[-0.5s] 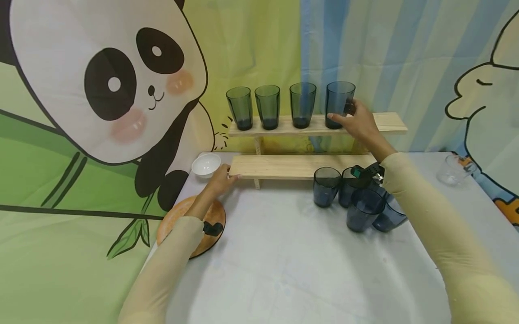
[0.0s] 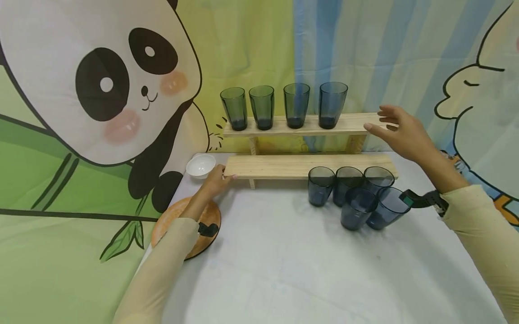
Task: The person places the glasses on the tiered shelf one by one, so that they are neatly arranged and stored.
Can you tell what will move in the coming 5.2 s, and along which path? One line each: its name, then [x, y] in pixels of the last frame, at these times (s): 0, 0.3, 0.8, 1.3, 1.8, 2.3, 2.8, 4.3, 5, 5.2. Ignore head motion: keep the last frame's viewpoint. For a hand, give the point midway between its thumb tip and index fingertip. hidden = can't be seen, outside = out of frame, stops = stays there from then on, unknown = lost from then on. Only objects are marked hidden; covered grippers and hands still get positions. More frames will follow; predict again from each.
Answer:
tall blue glass: [388, 209] [388, 209] [388, 209] [389, 208] [390, 210] [415, 203] [431, 146] [371, 102] stops
right hand: [372, 113] [395, 143] [405, 190] [387, 211] [387, 213] [411, 205] [425, 150] [372, 100] [381, 172] [377, 178]

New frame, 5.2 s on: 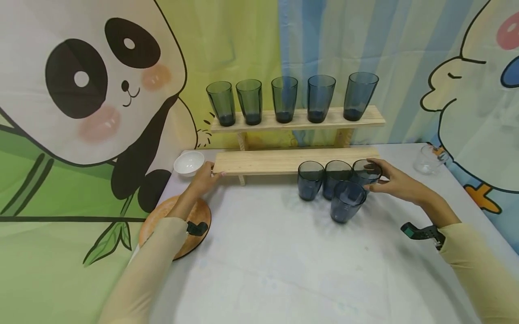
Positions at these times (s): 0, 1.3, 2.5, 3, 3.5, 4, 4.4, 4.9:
smoky blue glass: [364, 176] [296, 139] [231, 144] [227, 147] stops
right hand: [366, 172] [294, 131] [227, 136] [223, 140] [223, 144] [270, 131] [343, 148] [348, 201]

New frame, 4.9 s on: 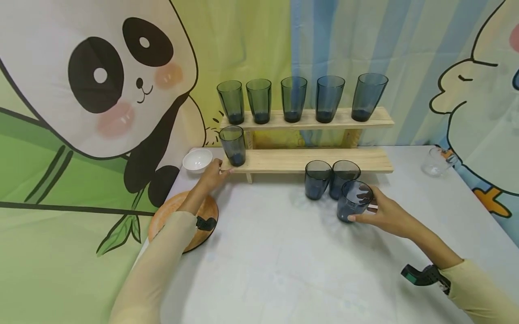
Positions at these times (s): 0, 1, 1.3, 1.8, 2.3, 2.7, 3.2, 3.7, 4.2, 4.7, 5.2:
smoky blue glass: [354, 202] [312, 180] [287, 159] [269, 142] [263, 142] stops
smoky blue glass: [343, 177] [343, 177] [343, 177] [343, 177] [343, 177] [343, 177] [343, 177] [341, 178] [343, 179] [355, 166] [338, 133]
right hand: [355, 200] [307, 182] [283, 160] [264, 137] [261, 138] [261, 139] [323, 152] [342, 172] [340, 177] [352, 165] [333, 133]

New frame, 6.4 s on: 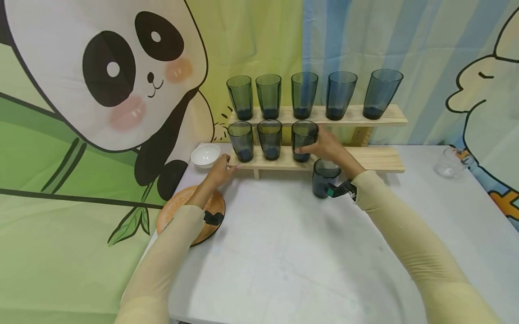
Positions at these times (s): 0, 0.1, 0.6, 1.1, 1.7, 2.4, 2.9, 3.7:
smoky blue glass: [325, 178] [325, 178] [325, 178] [325, 178] [328, 181] [326, 189] [339, 176] [348, 144]
right hand: [304, 135] [303, 135] [304, 135] [328, 165] [324, 177] [319, 188] [332, 175] [343, 144]

